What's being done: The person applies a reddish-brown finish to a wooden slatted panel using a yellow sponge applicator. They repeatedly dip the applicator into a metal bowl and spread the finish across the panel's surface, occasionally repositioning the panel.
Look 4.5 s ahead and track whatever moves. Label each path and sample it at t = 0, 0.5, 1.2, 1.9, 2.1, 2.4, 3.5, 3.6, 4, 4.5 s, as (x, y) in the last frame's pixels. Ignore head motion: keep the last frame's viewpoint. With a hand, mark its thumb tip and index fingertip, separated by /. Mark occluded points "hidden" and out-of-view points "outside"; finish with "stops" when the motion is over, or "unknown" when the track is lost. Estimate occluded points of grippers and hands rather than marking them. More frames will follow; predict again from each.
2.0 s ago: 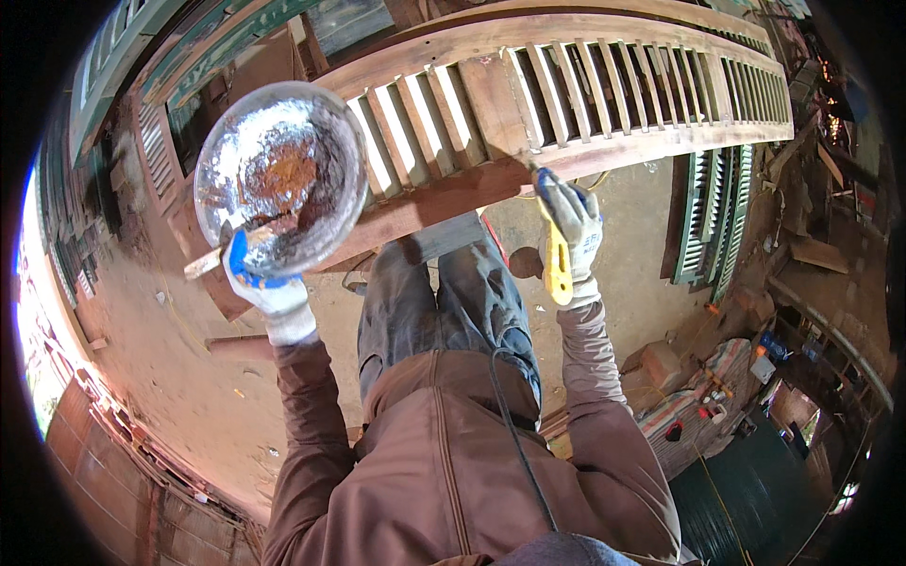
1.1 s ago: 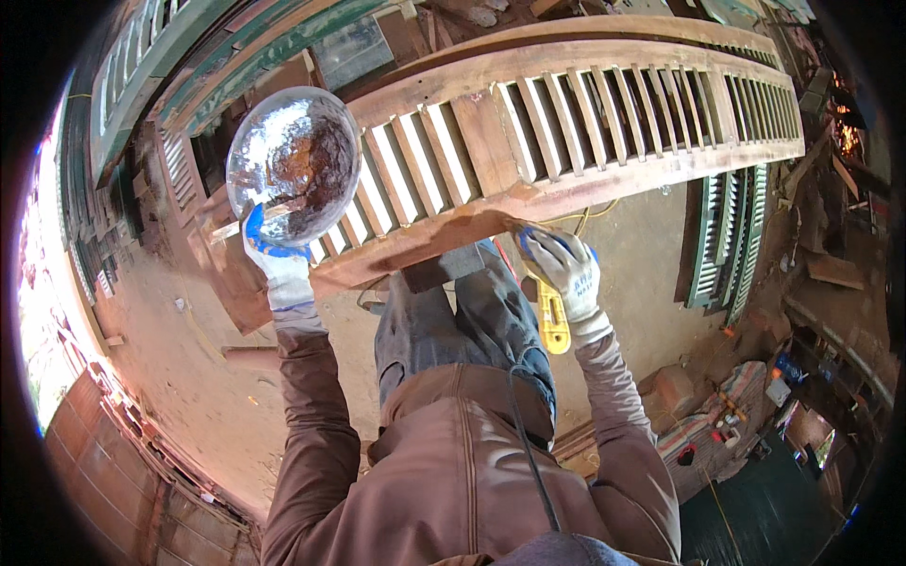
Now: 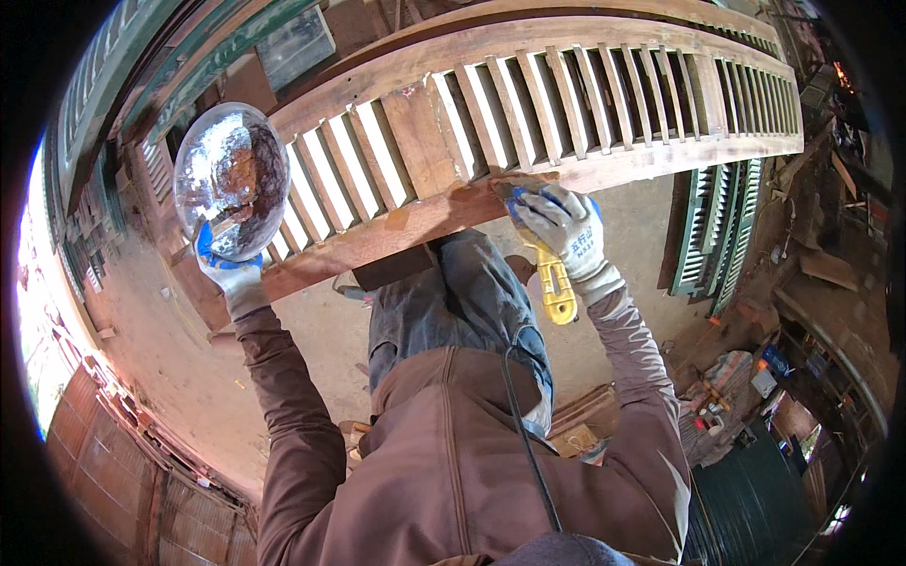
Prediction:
metal bowl of brown filler with mixing stick: (231, 180) (233, 175) (407, 59) (407, 51) (407, 54) (407, 55) (416, 53) stops
yellow-handled putty knife: (546, 258) (562, 255) (579, 245) (595, 235) (612, 243) (614, 240) (629, 234) (636, 222) (638, 243) (633, 219)
left hand: (202, 231)/(211, 211) (204, 223)/(212, 205) (336, 92)/(346, 75) (341, 91)/(352, 76) (342, 94)/(351, 78) (340, 98)/(349, 81) (350, 99)/(357, 82) (352, 98)/(358, 82) (346, 103)/(355, 85) (350, 106)/(360, 88)
right hand: (531, 232)/(518, 210) (554, 227)/(544, 207) (570, 219)/(559, 199) (584, 211)/(571, 190) (596, 211)/(588, 192) (605, 213)/(593, 197) (613, 206)/(611, 182) (624, 195)/(620, 172) (627, 212)/(620, 192) (624, 202)/(619, 177)

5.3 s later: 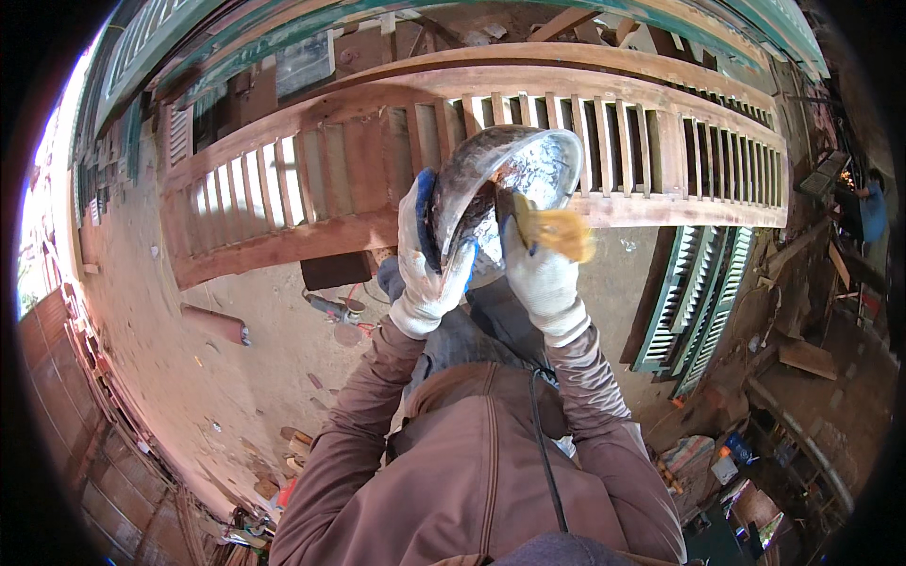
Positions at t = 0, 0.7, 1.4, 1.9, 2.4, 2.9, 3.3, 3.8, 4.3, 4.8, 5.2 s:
metal bowl of brown filler with mixing stick: (503, 191) (393, 95) (385, 89) (385, 91) (381, 87) (379, 87) (376, 87) (373, 87) (375, 88) (370, 91) (357, 96)
yellow-handled putty knife: (541, 226) (596, 294) (588, 270) (560, 277) (558, 284) (618, 274) (635, 269) (604, 275) (584, 278) (654, 276) (650, 285)
left hand: (470, 238)/(422, 175) (336, 147)/(340, 127) (328, 139)/(337, 119) (331, 142)/(339, 121) (329, 139)/(334, 121) (342, 146)/(328, 122) (340, 145)/(327, 123) (325, 141)/(324, 124) (340, 146)/(329, 127) (343, 158)/(322, 131) (344, 158)/(313, 138)
right hand: (508, 232)/(522, 197) (588, 264)/(593, 246) (573, 244)/(575, 220) (551, 254)/(549, 230) (551, 258)/(546, 236) (610, 248)/(611, 231) (622, 245)/(622, 222) (598, 251)/(591, 227) (576, 255)/(576, 229) (646, 245)/(654, 230) (645, 264)/(647, 246)

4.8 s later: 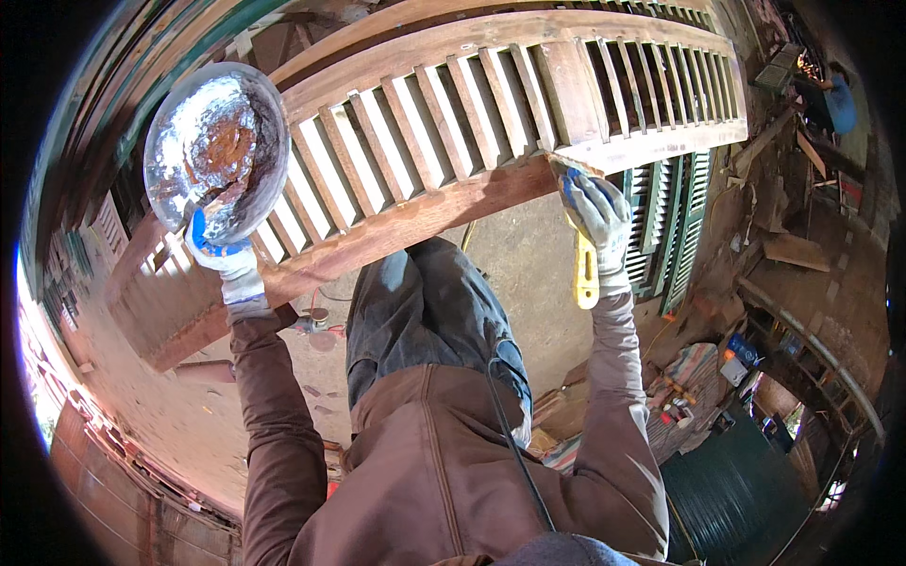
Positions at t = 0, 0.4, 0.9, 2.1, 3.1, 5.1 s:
metal bowl of brown filler with mixing stick: (217, 153) (213, 158) (212, 158) (212, 156) (221, 148) (401, 113)
yellow-handled putty knife: (582, 241) (580, 251) (563, 243) (553, 253) (559, 247) (603, 216)
left hand: (215, 236)/(194, 211) (223, 225)/(190, 218) (220, 230)/(189, 217) (215, 237)/(191, 213) (207, 227)/(197, 203) (341, 220)/(350, 185)
right hand: (567, 205)/(570, 188) (571, 226)/(566, 207) (571, 226)/(563, 205) (548, 222)/(538, 207) (549, 216)/(551, 190) (596, 186)/(603, 158)

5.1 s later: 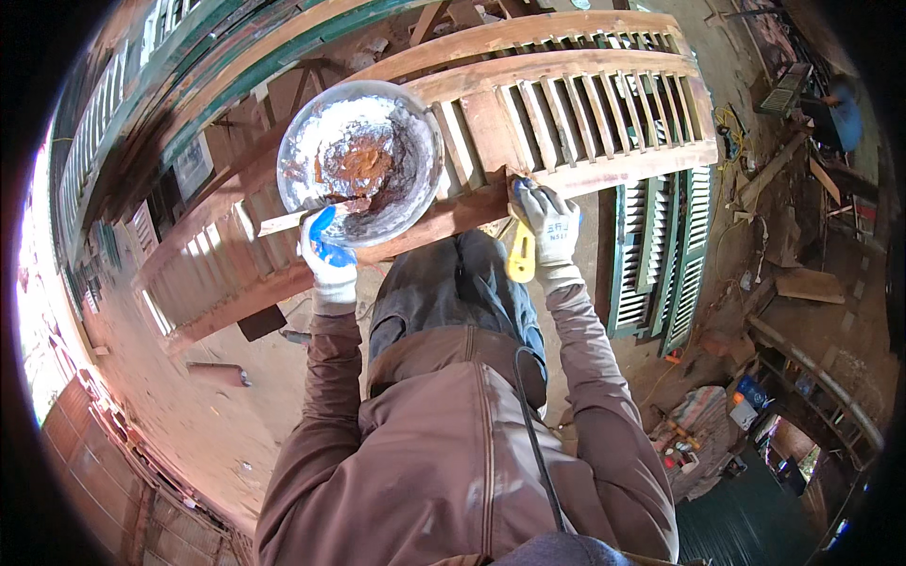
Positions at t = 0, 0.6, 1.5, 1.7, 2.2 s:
metal bowl of brown filler with mixing stick: (358, 163) (363, 161) (436, 186) (439, 185) (415, 177)
yellow-handled putty knife: (522, 233) (519, 236) (500, 186) (484, 188) (550, 178)
left hand: (317, 228)/(327, 208) (313, 225)/(329, 206) (399, 226)/(360, 180) (410, 226)/(370, 173) (379, 222)/(360, 196)
right hand: (515, 208)/(521, 184) (513, 212)/(511, 191) (478, 193)/(488, 186) (460, 204)/(474, 192) (519, 179)/(514, 174)

